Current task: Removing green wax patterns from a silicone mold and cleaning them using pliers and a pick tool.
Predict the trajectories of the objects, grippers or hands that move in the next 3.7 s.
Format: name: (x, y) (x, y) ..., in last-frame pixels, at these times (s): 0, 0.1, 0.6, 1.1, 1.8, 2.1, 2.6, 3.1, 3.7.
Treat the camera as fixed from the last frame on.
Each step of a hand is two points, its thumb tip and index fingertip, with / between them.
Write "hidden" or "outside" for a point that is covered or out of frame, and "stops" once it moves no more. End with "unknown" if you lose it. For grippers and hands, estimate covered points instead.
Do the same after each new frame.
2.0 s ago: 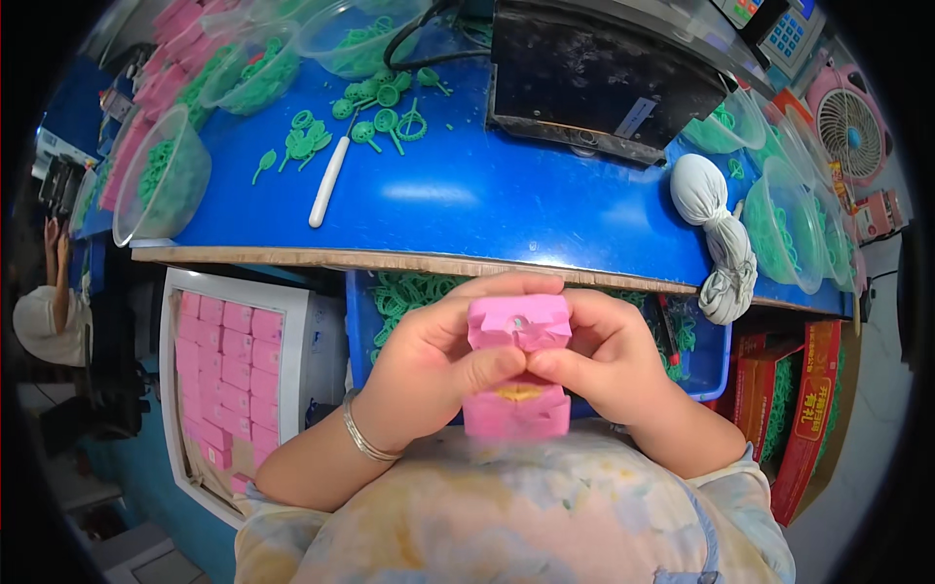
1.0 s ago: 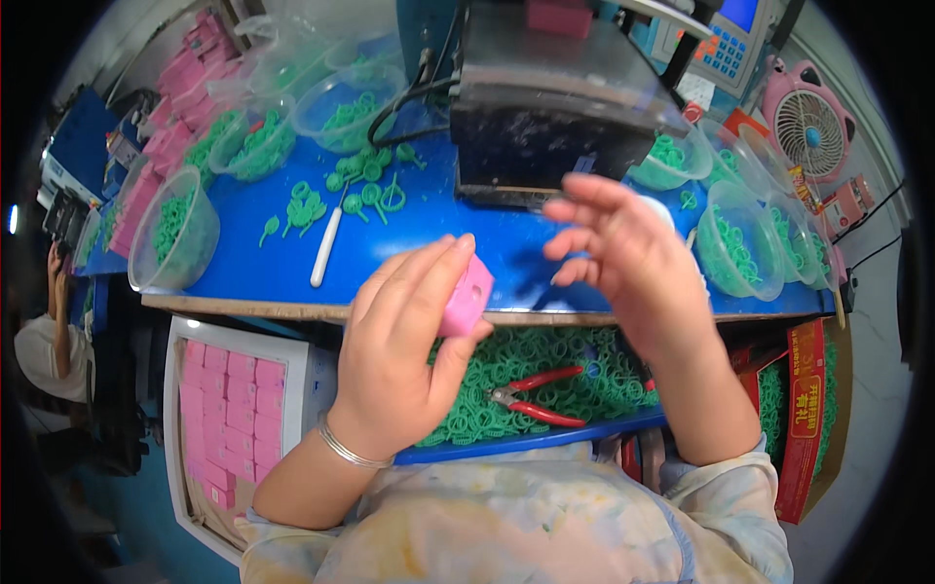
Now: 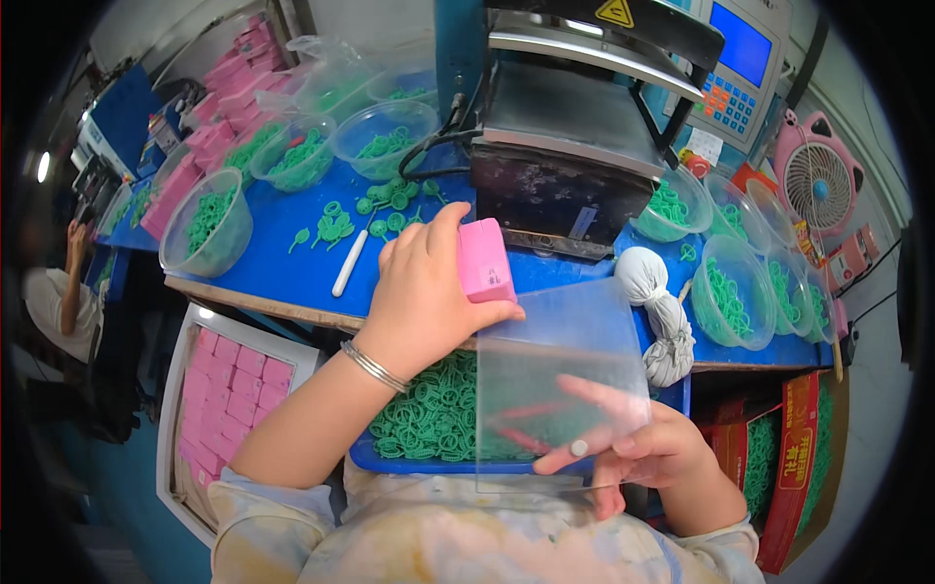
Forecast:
pink silicone mold: (484, 261) (494, 260) (560, 375) (611, 227) (607, 121) (596, 124) (570, 74) hidden hidden
pink silicone mold: (571, 82) (571, 82) (571, 82) (450, 264) (479, 304) stops
clear plastic plate: (561, 383) (577, 387) (582, 382) (590, 327) (591, 235) (590, 247) (577, 135) stops
left hand: (511, 317)/(468, 211) (521, 316)/(467, 217) (550, 405)/(572, 391) (471, 319)/(450, 253) (497, 340)/(479, 272) (496, 342)/(479, 276) (492, 343)/(474, 277) (490, 347)/(483, 262) (481, 352)/(477, 247)
right hand: (625, 444)/(566, 383) (642, 448)/(585, 388) (556, 465)/(528, 430) (673, 434)/(596, 337) (726, 318)/(614, 234) (738, 324)/(618, 231) (685, 171)/(625, 179) (659, 164)/(611, 212) (651, 160)/(610, 206)

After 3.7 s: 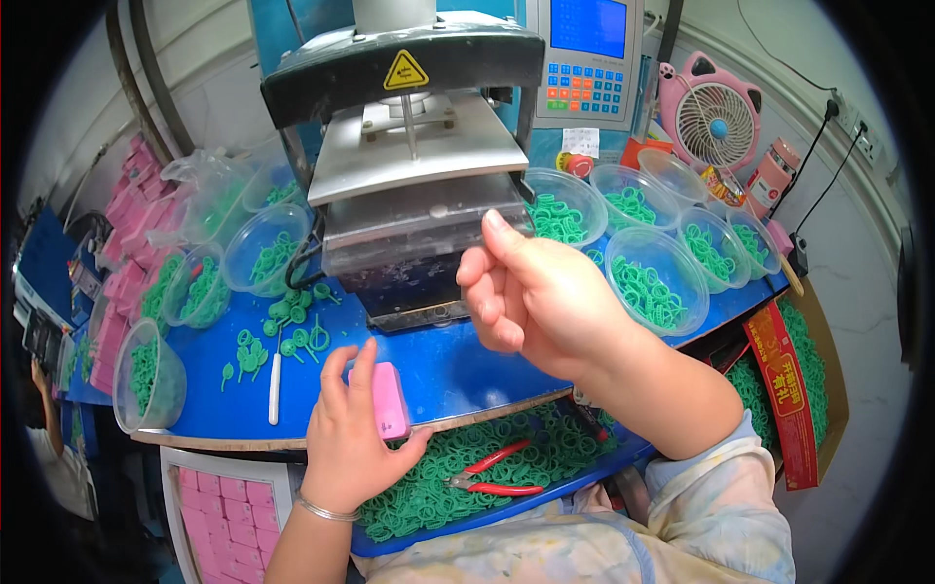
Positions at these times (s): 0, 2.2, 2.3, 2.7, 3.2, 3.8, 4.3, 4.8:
pink silicone mold: (384, 400) outside hidden hidden hidden hidden hidden hidden
pink silicone mold: hidden outside outside (358, 508) (382, 482) (382, 497) (414, 545) (418, 542)
pink mold insert with yellow tip: hidden hidden hidden hidden (411, 469) (458, 369) (450, 371) (439, 372)
left hand: (415, 433)/(369, 345) outside outside (361, 508)/(345, 479) (403, 488)/(376, 467) (339, 505)/(373, 453) (407, 563)/(415, 523) (418, 566)/(417, 528)

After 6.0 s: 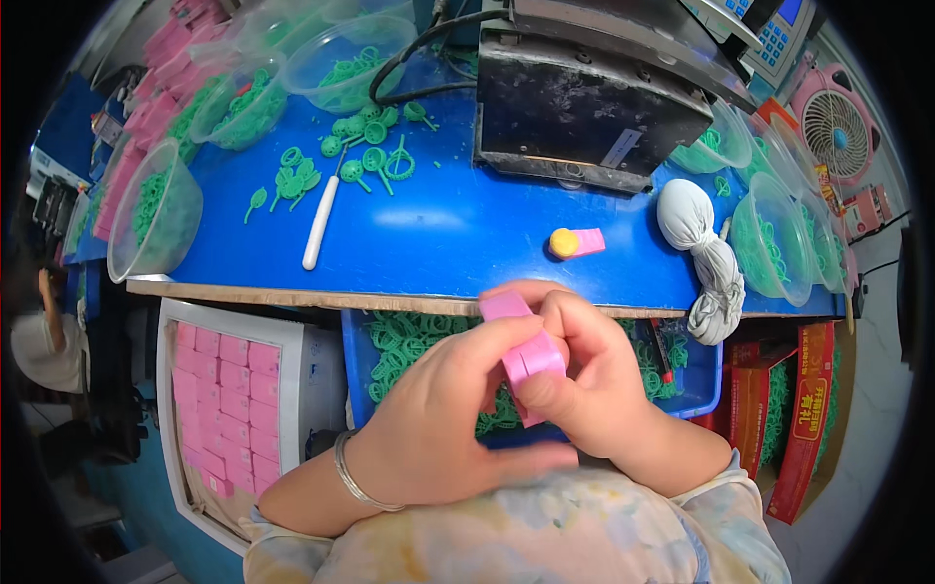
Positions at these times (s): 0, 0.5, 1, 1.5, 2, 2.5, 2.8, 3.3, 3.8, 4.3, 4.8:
pink silicone mold: (523, 350) (513, 343) (552, 342) (461, 346) (456, 337) (473, 317) (435, 225) (416, 219) stops
red-handled cutting pliers: (550, 389) (550, 389) (550, 389) (550, 389) (550, 389) (550, 389) (550, 389) (550, 389) (552, 371) (523, 372) (544, 382)
green wax ring pattern: hidden hidden (531, 350) (459, 317) (472, 311) (526, 316) (554, 319) (516, 347) (449, 330) stops
left hand: (559, 457)/(533, 330) (536, 395)/(497, 304) (540, 398)/(501, 301) (360, 244)/(495, 278) (342, 236)/(491, 248) (547, 403)/(448, 237) (478, 252)/(409, 180) (511, 364)/(507, 323) (463, 360)/(452, 335) (468, 365)/(452, 344) (464, 361)/(460, 337)
right hand: (501, 387)/(551, 363) (538, 385)/(516, 326) (674, 294)/(543, 276) (522, 380)/(538, 283) (527, 301)/(516, 299) (513, 371)/(526, 349) (538, 333)/(543, 301) (539, 374)/(558, 341) (555, 396)/(574, 393) (543, 391)/(540, 423) (542, 398)/(565, 391)

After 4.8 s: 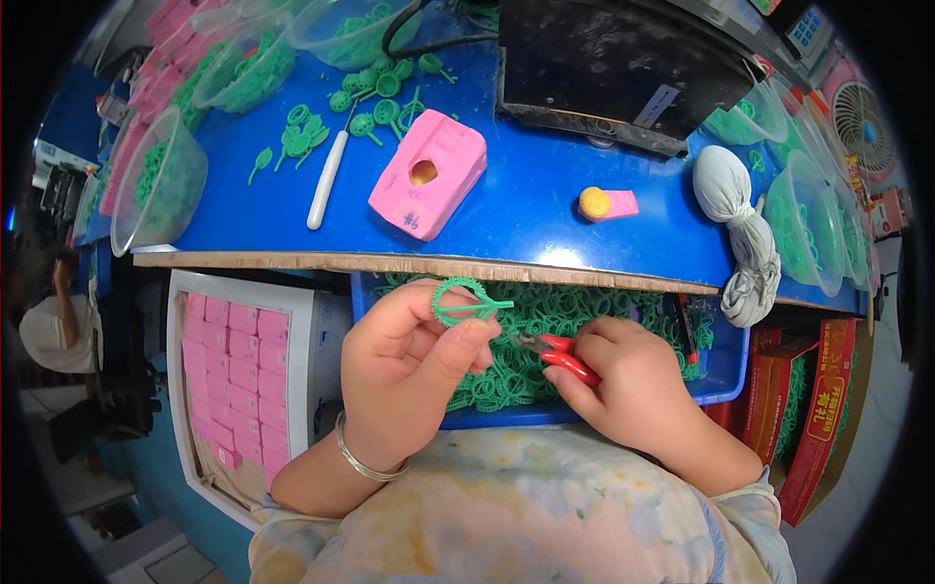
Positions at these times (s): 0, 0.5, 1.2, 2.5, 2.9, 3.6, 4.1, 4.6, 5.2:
pink silicone mold: (428, 174) (428, 174) (428, 174) (460, 311) (497, 369) (537, 347) (547, 369) (548, 434) (542, 378)
red-handled cutting pliers: (562, 356) (571, 362) (589, 373) stops
pink mold insert with yellow tip: (606, 204) (606, 204) (606, 204) (566, 458) (584, 266) (609, 295) hidden hidden hidden
green wax ring pattern: (462, 304) (519, 337) (849, 268) hidden hidden hidden hidden hidden hidden
left hand: (476, 331)/(473, 304) (527, 366)/(511, 311) (457, 351)/(408, 288) (446, 252)/(488, 244) (430, 309)/(557, 244) (499, 330)/(519, 293) (523, 348)/(557, 303) (536, 422)/(545, 384) (548, 360)/(518, 312)
right hand: (560, 373)/(585, 367) (552, 353)/(550, 371) (826, 273)/(823, 266) (587, 412)/(556, 410) (603, 295)/(551, 243) (629, 330)/(592, 291) (589, 382)/(597, 343) (543, 354)/(576, 349) (522, 363)/(575, 309)

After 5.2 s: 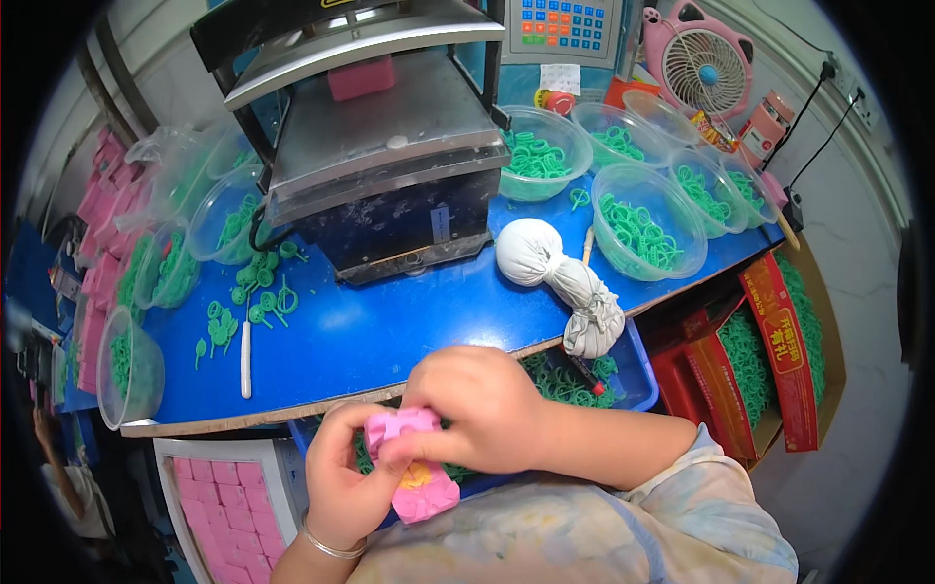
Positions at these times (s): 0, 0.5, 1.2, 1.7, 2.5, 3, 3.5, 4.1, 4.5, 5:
pink silicone mold: (361, 77) (361, 77) (361, 77) (361, 77) (361, 77) (361, 77) (361, 77) (394, 278) (369, 303) (342, 334)
pink silicone mold: (411, 460) (410, 451) (407, 453) (360, 419) (403, 430) (405, 454) (373, 380) (310, 392) (349, 349) (444, 414)
clear plastic plate: (380, 131) (380, 131) (380, 131) (380, 131) (380, 131) (380, 131) (380, 131) (448, 375) (523, 335) (466, 394)
left hand: (420, 446)/(392, 419) (416, 443)/(381, 417) (414, 455)/(385, 418) (368, 428)/(360, 374) (438, 455)/(406, 392) (438, 486)/(415, 416) (380, 433)/(369, 337) (379, 437)/(246, 316) (394, 392)/(322, 311) (433, 438)/(458, 452)
right hand: (395, 453)/(419, 407) (408, 447)/(400, 412) (415, 450)/(401, 417) (412, 438)/(400, 388) (426, 434)/(445, 395) (419, 480)/(408, 409) (500, 127)/(420, 181) (528, 428)/(450, 370) (590, 405)/(532, 340) (498, 469)/(460, 446)

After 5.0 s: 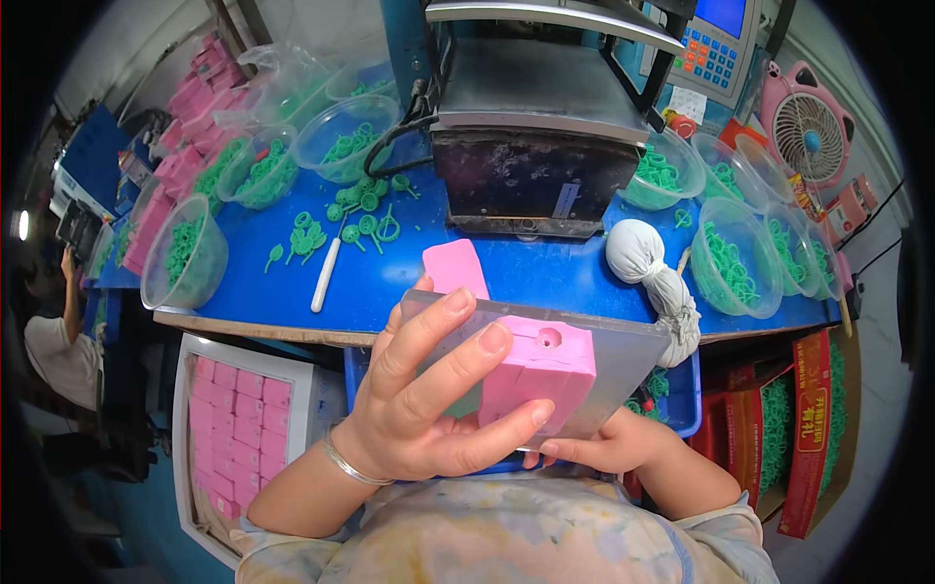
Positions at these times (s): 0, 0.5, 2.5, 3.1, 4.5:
pink silicone mold: (456, 270) (445, 285) (224, 417) hidden hidden
pink silicone mold: (536, 374) (583, 168) hidden hidden hidden
clear plastic plate: (548, 365) (569, 311) hidden hidden hidden
left hand: (506, 399)/(542, 413) (473, 326)/(441, 262) (233, 426)/(223, 414) (222, 369)/(218, 363) (468, 472)/(455, 411)
right hand: (546, 451)/(517, 418) (697, 396)/(590, 314) unknown

